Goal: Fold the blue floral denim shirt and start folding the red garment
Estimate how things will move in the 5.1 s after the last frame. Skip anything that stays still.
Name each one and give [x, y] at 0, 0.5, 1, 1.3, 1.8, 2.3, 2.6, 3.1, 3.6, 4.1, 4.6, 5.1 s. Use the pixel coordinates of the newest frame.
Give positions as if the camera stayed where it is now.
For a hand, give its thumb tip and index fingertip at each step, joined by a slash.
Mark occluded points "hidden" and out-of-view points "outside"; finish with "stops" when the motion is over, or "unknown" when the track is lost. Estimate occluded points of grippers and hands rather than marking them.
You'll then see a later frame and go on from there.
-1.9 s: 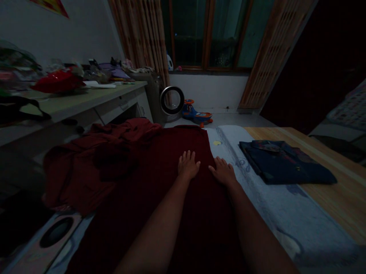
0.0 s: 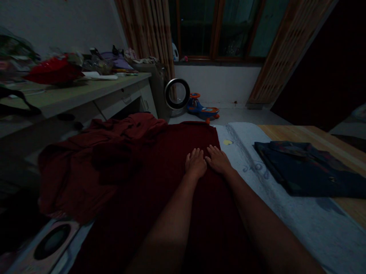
left hand: [204, 160]/[203, 151] [205, 160]/[203, 151] [205, 160]/[201, 151] [205, 161]/[201, 151] [205, 161]/[201, 151] [205, 161]/[201, 150] [203, 157]/[202, 150] [204, 160]/[202, 150] [206, 160]/[202, 151] [198, 159]/[192, 150] [213, 186]/[205, 170] [212, 186]/[204, 170]
right hand: [206, 157]/[207, 148] [211, 150]/[215, 143] [204, 150]/[207, 142] [207, 145]/[211, 139] [201, 145]/[203, 138] [205, 138]/[209, 133] [204, 151]/[202, 144] [215, 151]/[217, 143] [208, 169]/[209, 158] [207, 169]/[210, 158] [208, 169]/[210, 158] [224, 170]/[225, 160]

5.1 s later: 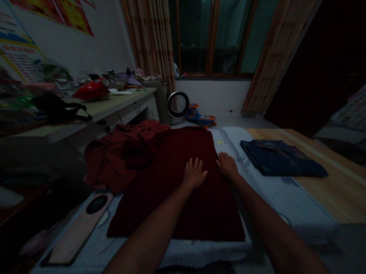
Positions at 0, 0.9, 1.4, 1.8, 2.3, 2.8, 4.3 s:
left hand: [207, 171]/[201, 161] [196, 167]/[190, 158] [211, 187]/[205, 173] [211, 187]/[205, 173] [211, 187]/[205, 173] [203, 184]/[200, 174] [167, 174]/[168, 169]
right hand: [216, 161]/[217, 154] [208, 174]/[209, 164] [209, 173]/[211, 164] [219, 172]/[220, 163] [213, 188]/[213, 175] [221, 186]/[223, 176] [188, 161]/[191, 155]

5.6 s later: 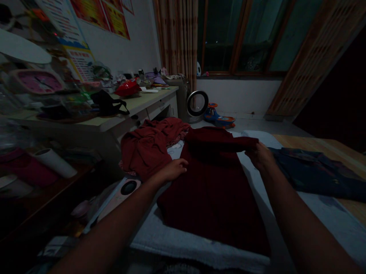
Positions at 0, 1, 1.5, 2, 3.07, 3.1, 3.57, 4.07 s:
dark red long-sleeved garment: [210, 185] [219, 185] [220, 184] [219, 186] [218, 180] [218, 180] [214, 176] [213, 173]
left hand: [187, 171]/[189, 166] [206, 178]/[209, 170] [212, 176]/[215, 169] [205, 180]/[206, 168] [216, 173]/[224, 163] [216, 171]/[223, 163] [206, 156]/[204, 153] [201, 139]/[199, 136]
right hand: [250, 143]/[250, 141] [282, 144]/[282, 139] [287, 142]/[288, 138] [237, 155]/[233, 153] [246, 153]/[243, 152] [244, 151]/[240, 150] [216, 153]/[216, 148] [219, 150]/[217, 146]

